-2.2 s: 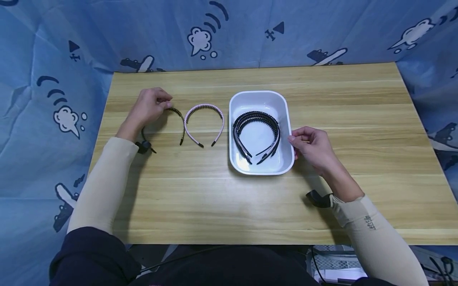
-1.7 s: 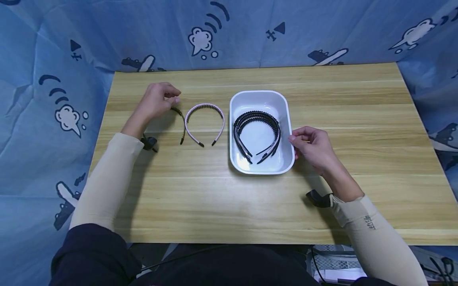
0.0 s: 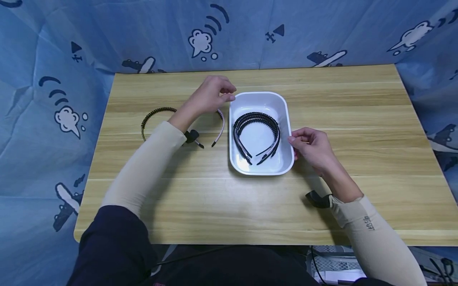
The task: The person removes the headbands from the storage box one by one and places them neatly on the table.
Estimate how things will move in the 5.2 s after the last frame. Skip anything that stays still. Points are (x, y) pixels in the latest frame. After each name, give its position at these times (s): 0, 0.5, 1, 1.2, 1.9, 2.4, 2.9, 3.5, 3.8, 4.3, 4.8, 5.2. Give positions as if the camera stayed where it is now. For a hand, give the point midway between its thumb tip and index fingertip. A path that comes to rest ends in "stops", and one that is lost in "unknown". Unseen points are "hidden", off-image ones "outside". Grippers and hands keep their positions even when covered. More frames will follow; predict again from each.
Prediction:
left hand: (243, 94) (257, 98) (269, 102) (273, 103) (281, 102) (287, 100) (285, 102) (282, 111) (278, 113) (273, 115) stops

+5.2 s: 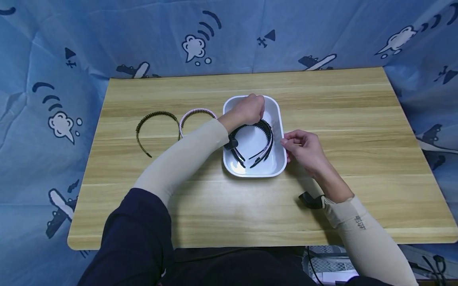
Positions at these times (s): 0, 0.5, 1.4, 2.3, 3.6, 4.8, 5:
thin black toothed headband: (250, 137) (251, 136) (250, 134) (240, 126) (210, 117) (181, 121) (175, 121)
left hand: (266, 117) (266, 116) (268, 114) (255, 103) (224, 95) (193, 99) (187, 99)

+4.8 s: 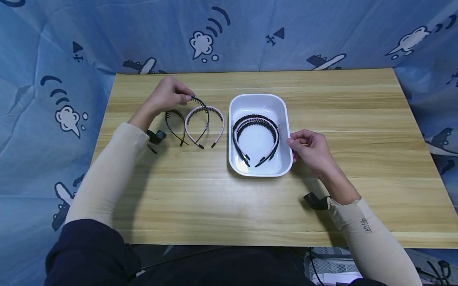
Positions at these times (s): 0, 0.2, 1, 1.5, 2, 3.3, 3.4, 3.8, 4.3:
thin black toothed headband: (188, 118) (181, 118) (157, 118) (149, 118) (139, 121) (123, 127) stops
left hand: (200, 97) (193, 96) (168, 97) (159, 98) (148, 100) (133, 105) (132, 105) (131, 105) (135, 107)

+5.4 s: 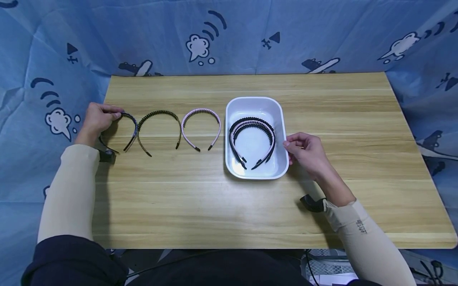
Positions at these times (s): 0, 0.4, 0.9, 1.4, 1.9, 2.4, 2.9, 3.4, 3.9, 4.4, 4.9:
left hand: (132, 110) (133, 110) (128, 109) (133, 104) (143, 97) (166, 96) (189, 93) (209, 92) (229, 95) (249, 100) (256, 102)

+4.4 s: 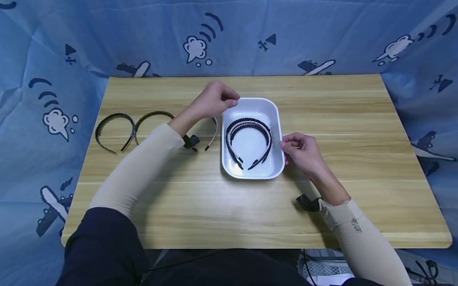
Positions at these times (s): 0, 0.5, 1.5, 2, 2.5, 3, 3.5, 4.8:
left hand: (246, 101) (253, 103) (276, 105) (274, 109) (267, 121) (265, 122) (266, 123) (266, 127)

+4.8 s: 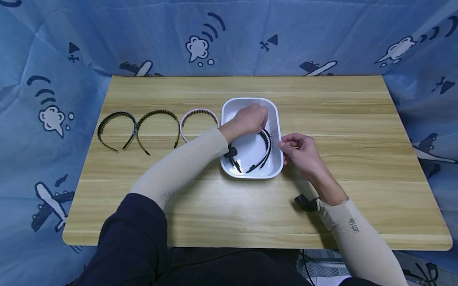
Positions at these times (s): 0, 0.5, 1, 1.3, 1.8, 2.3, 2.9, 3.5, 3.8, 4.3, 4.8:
pink toothed headband with black tips: (249, 145) (249, 145) (250, 144) (251, 143) (252, 144) (252, 145) (252, 145) (247, 141) (245, 138) (231, 135) (219, 137)
left hand: (267, 127) (267, 126) (267, 125) (265, 126) (267, 124) (266, 124) (267, 123) (257, 118) (259, 116) (249, 110) (238, 113)

